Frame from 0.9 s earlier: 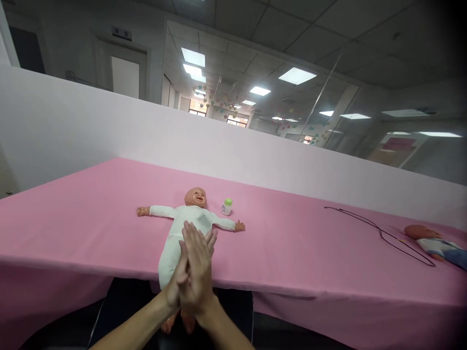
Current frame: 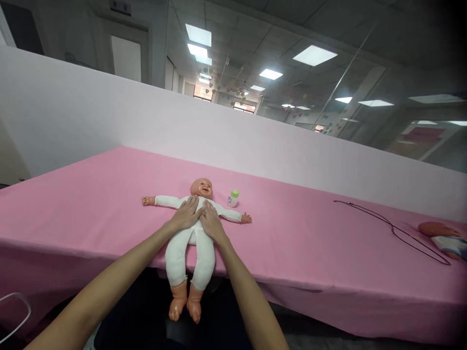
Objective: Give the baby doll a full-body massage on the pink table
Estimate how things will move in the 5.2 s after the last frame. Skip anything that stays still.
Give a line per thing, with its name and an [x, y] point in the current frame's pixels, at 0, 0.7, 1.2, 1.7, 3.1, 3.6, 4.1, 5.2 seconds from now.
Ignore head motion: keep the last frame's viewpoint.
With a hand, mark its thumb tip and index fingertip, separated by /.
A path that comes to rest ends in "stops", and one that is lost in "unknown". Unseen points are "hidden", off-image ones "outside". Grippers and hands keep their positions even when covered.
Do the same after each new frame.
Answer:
left hand: [205, 209]/[201, 200] [198, 227]/[195, 213] [202, 206]/[194, 197] unknown
right hand: [199, 212]/[202, 200] [199, 226]/[202, 213] [202, 207]/[209, 200] [204, 222]/[211, 213] [202, 209]/[206, 201] [204, 225]/[209, 214] [207, 210]/[214, 203] [243, 216]/[246, 224]

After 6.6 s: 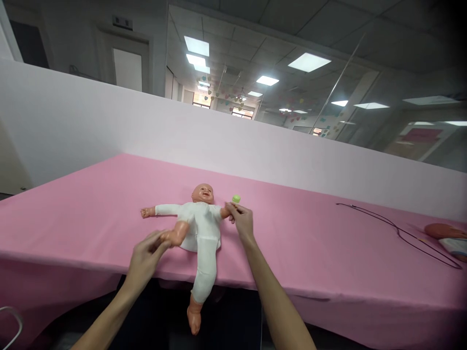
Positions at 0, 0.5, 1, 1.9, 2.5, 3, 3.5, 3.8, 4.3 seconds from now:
left hand: [172, 240]/[174, 236] [155, 278]/[158, 268] [176, 231]/[179, 229] [173, 239]/[176, 236] [152, 310]/[159, 297] [184, 220]/[187, 221] [155, 307]/[161, 296] [179, 234]/[181, 233] [154, 303]/[159, 291]
right hand: [227, 205]/[226, 211] [245, 208]/[246, 217] [220, 208]/[219, 213] [229, 204]/[227, 209] [245, 211]/[246, 220] [209, 214]/[210, 224] [246, 211]/[246, 220] [222, 207]/[221, 214] [246, 210]/[247, 221]

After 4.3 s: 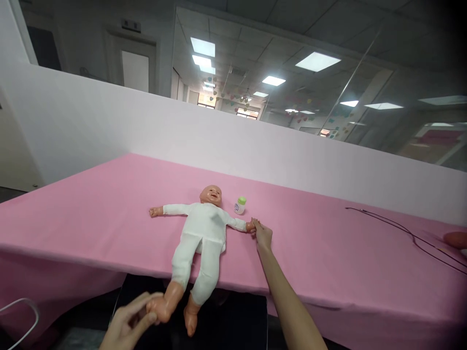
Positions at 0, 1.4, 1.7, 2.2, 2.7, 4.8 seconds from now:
left hand: [159, 305]/[165, 293] [189, 224]/[192, 224] [157, 284]/[163, 275] [187, 234]/[189, 229] [151, 303]/[158, 291] [167, 206]/[161, 207]
right hand: [252, 213]/[253, 224] [219, 217]/[218, 223] [251, 211]/[251, 219] [220, 217]/[219, 223] [254, 214]/[254, 222] [254, 323]/[248, 299]

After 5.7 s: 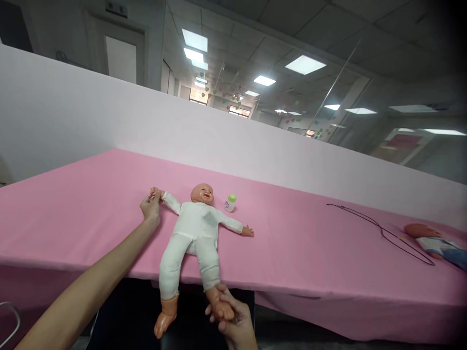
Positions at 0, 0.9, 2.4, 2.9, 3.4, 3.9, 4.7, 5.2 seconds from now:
left hand: [160, 189]/[159, 196] [172, 192]/[173, 199] [167, 190]/[169, 201] [192, 210]/[192, 206] [185, 203]/[186, 202] unknown
right hand: [222, 325]/[221, 296] [208, 342]/[211, 305] [209, 335]/[211, 300] [208, 244]/[211, 232] [217, 272]/[217, 254] [206, 323]/[206, 292] [209, 344]/[209, 306] [208, 248]/[210, 237]

